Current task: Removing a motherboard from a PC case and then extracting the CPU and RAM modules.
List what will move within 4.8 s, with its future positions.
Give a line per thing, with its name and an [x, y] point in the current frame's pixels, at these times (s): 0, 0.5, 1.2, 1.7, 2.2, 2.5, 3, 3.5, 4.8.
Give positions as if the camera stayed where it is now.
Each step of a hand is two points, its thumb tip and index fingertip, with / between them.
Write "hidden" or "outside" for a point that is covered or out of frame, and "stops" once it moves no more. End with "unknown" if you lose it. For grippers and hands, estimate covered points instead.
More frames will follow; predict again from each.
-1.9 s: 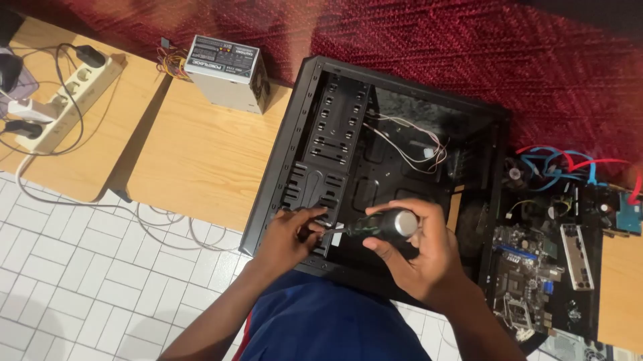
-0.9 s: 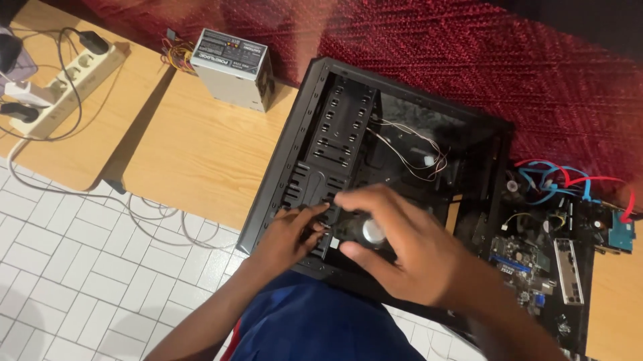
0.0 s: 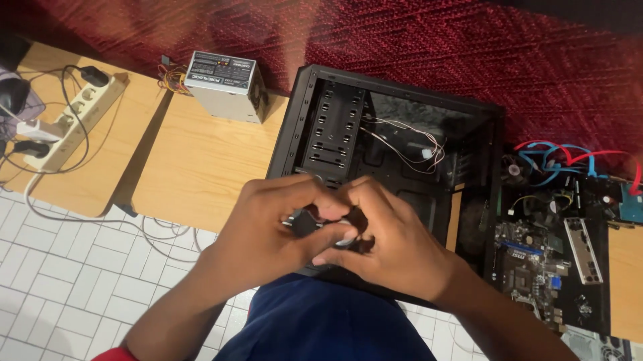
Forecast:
green-black screwdriver with silver cap: [337, 233] [331, 216] [350, 219] [348, 225] [347, 230] [345, 230] [346, 216] [343, 241] [342, 236]
left hand: [355, 230]/[342, 217] [345, 237]/[344, 197] [331, 297]/[354, 289] [326, 287]/[343, 270] [330, 271]/[346, 268] [329, 276]/[346, 271] [335, 276]/[348, 257] [333, 274]/[345, 249] [328, 282]/[348, 272]
right hand: [315, 262]/[340, 212] [322, 244]/[333, 173] [350, 230]/[320, 189] [373, 240]/[321, 211] [342, 247]/[323, 214] [356, 243]/[325, 209] [351, 239]/[328, 228] [337, 269]/[331, 228] [338, 260]/[331, 230]

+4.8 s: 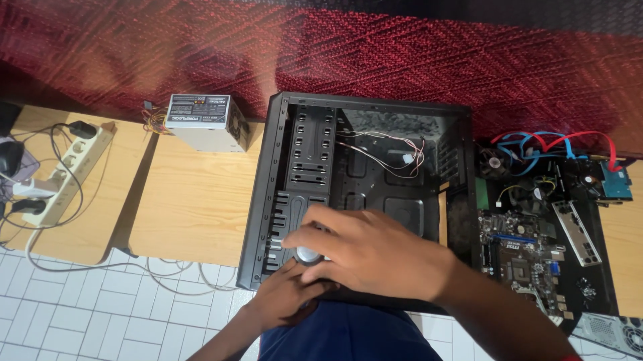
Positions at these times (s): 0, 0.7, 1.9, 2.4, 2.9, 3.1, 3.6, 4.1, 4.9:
green-black screwdriver with silver cap: [307, 253] [309, 238] [314, 337] [317, 330] [300, 261] [301, 253] [305, 243] [309, 232] [302, 258]
left hand: [318, 297]/[336, 285] [318, 299]/[333, 287] [329, 295]/[325, 267] [318, 304]/[340, 278] [316, 299]/[334, 282] [318, 300]/[336, 283] [317, 298]/[334, 280] [313, 301]/[332, 283] [308, 274]/[307, 245]
right hand: [306, 277]/[295, 248] [287, 257]/[302, 223] [329, 321]/[296, 332] outside [303, 273]/[275, 249] [314, 261]/[271, 231] [316, 261]/[270, 254] [316, 247]/[286, 209] [296, 276]/[292, 212]

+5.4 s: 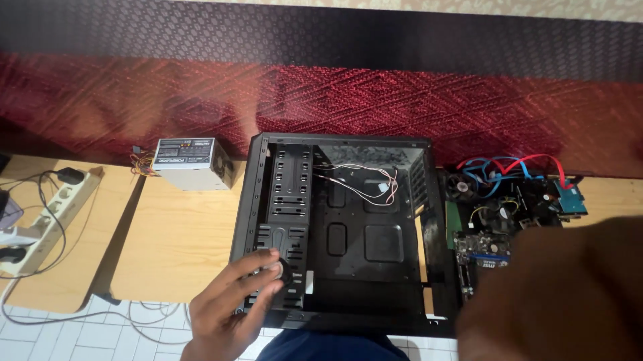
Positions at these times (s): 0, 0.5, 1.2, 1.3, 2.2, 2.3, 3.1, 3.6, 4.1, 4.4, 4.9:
green-black screwdriver with silver cap: [278, 271] [272, 275] [257, 284] [273, 298] [279, 283] [278, 282] [285, 278] [275, 277] [274, 294] [281, 291] [273, 309]
left hand: [281, 287]/[277, 271] [276, 289]/[274, 273] [277, 300]/[276, 284] [278, 305]/[274, 288] [285, 294]/[289, 278] [289, 289]/[290, 278] [288, 288]/[295, 289] [285, 285]/[293, 282] [291, 287]/[292, 285] [290, 293]/[296, 285] [297, 302]/[295, 290]
right hand: [506, 287]/[453, 275] [370, 302]/[366, 289] [382, 283]/[400, 257] [270, 337]/[240, 276] [266, 305]/[269, 270] [264, 305]/[269, 270] [285, 297]/[261, 269] [272, 298]/[256, 265] [272, 318]/[258, 280] [274, 316]/[267, 277] [280, 329]/[267, 284]

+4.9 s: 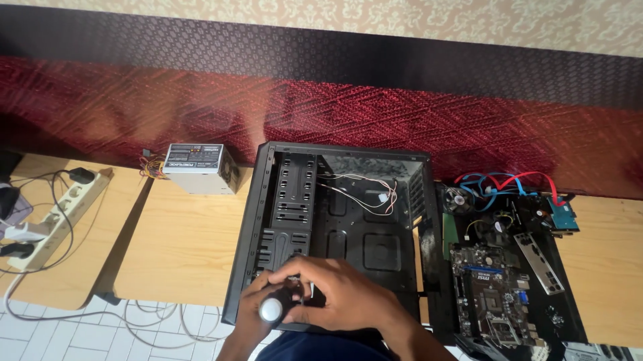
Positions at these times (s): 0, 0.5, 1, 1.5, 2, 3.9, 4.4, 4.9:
green-black screwdriver with silver cap: [276, 305] [281, 294] [272, 292] [294, 290] [280, 297] [268, 287] [267, 293] [252, 288]
left hand: [298, 302]/[296, 290] [295, 295]/[298, 285] [302, 294]/[291, 282] [298, 292]/[295, 291] [304, 297]/[298, 279] [288, 288]/[283, 267] [285, 290]/[285, 271] [288, 292]/[267, 257]
right hand: [285, 320]/[273, 279] [423, 231]/[445, 210] [430, 235]/[437, 219] stops

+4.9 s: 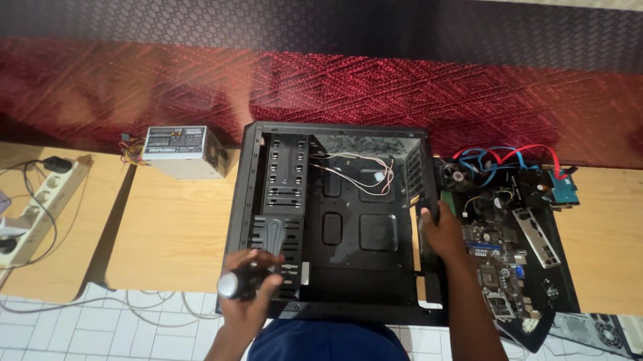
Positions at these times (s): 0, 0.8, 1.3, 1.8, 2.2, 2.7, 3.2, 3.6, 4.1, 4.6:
green-black screwdriver with silver cap: [242, 283] [253, 275] [263, 267] [254, 288] [197, 313] [294, 298] [432, 229] [430, 231] [434, 232] [433, 226]
open black PC case: [335, 221] [335, 221] [335, 221] [335, 221] [335, 221] [335, 221] [335, 221] [339, 220] [352, 218] [356, 214]
left hand: [281, 284]/[257, 249] [269, 292]/[253, 244] [298, 289]/[282, 267] [278, 321]/[259, 303] outside [264, 292]/[280, 272] [291, 268]/[280, 229] [288, 260]/[277, 223] [277, 238]/[250, 226] [326, 257]/[290, 223]
right hand: [425, 210]/[429, 206] [426, 212]/[431, 203] [425, 211]/[430, 203] [424, 211]/[429, 203] [424, 211]/[430, 201] [320, 307]/[318, 286] [433, 241]/[443, 235] [429, 244]/[442, 234] [437, 243]/[446, 234] [435, 242]/[446, 231]

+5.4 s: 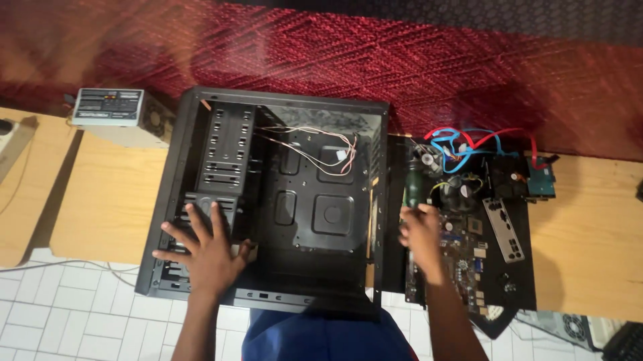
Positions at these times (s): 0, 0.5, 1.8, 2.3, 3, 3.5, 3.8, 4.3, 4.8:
MSI motherboard: [454, 263] [454, 263] [448, 263] [449, 271] [470, 275] [376, 295] [343, 283] [317, 276] [309, 273]
square CPU chip: [475, 225] [475, 225] [485, 225] [464, 229] [484, 215] [350, 212] [306, 216] [282, 215] [253, 225]
left hand: [251, 243]/[212, 203] [250, 243]/[209, 204] [252, 243]/[213, 204] [252, 244]/[214, 205] [260, 233]/[245, 202] [311, 254]/[336, 206] [278, 276]/[288, 207] [256, 276]/[276, 210] [240, 272]/[264, 229]
right hand: [406, 212]/[409, 210] [395, 202]/[393, 203] [473, 281]/[474, 265] [480, 287]/[483, 269] [510, 290]/[505, 281] [419, 269]/[391, 230] [382, 251]/[361, 222] [260, 244]/[246, 199] [236, 225]/[223, 230]

